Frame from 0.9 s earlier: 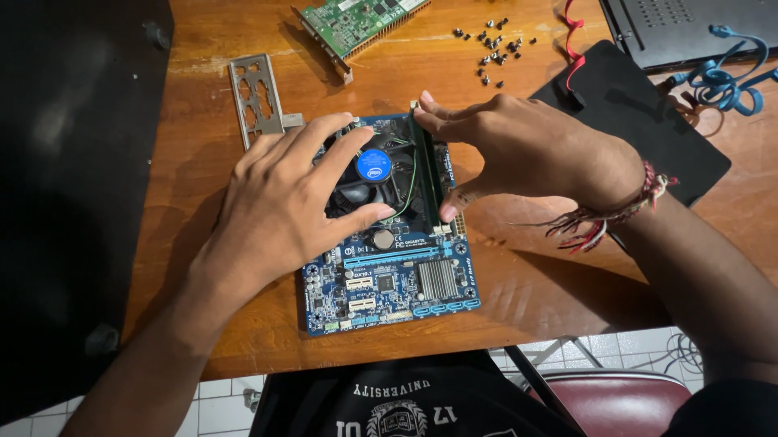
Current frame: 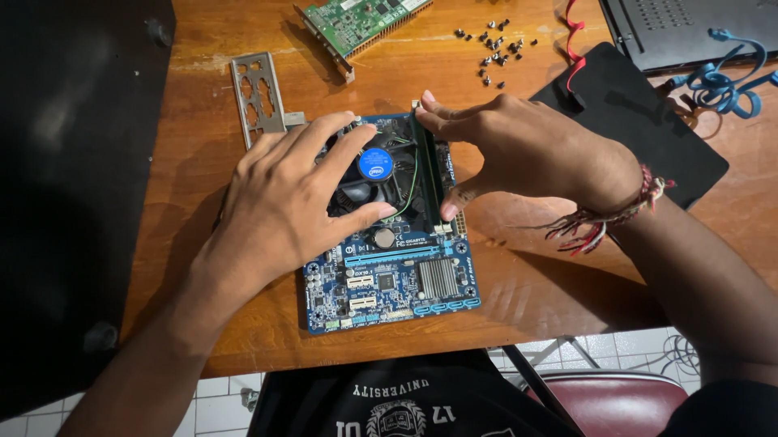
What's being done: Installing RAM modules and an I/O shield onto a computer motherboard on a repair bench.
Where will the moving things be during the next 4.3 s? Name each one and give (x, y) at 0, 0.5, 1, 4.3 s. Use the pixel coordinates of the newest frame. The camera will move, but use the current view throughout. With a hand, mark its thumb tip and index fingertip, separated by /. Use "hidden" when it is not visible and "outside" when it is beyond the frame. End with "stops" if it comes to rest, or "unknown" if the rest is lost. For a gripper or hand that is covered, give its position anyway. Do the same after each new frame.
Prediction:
green graphics card: (365, 21) (365, 21) (365, 21) outside
right hand: (453, 218)/(415, 108) (454, 215)/(413, 108) (451, 215)/(416, 101) (308, 54)/(349, 36)

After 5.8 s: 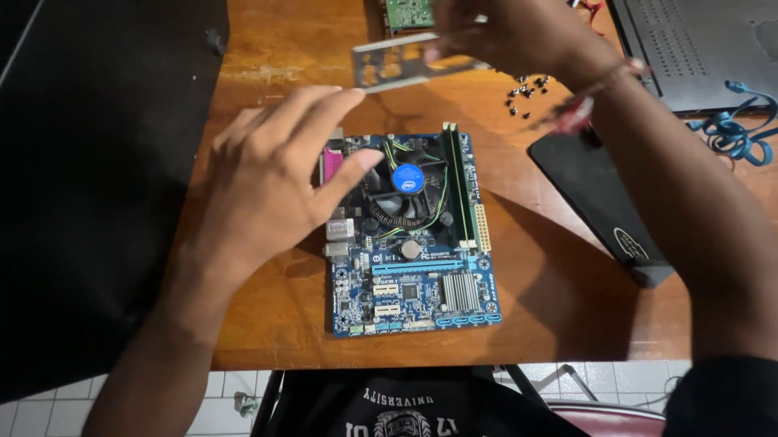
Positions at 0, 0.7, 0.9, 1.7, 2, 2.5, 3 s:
metal I/O shield plate: (419, 61) (556, 137) (564, 176) (545, 258) stops
left hand: (370, 153)/(355, 94) (364, 163)/(353, 121) (373, 166)/(360, 127) (352, 141)/(343, 114) (344, 130)/(333, 107) (350, 134)/(333, 105) (350, 135)/(330, 104)
right hand: (433, 59)/(458, 48) (568, 136)/(576, 138) (576, 179)/(578, 182) (413, 258)/(396, 143) (381, 268)/(362, 143) (396, 250)/(361, 141) (404, 253)/(367, 143)

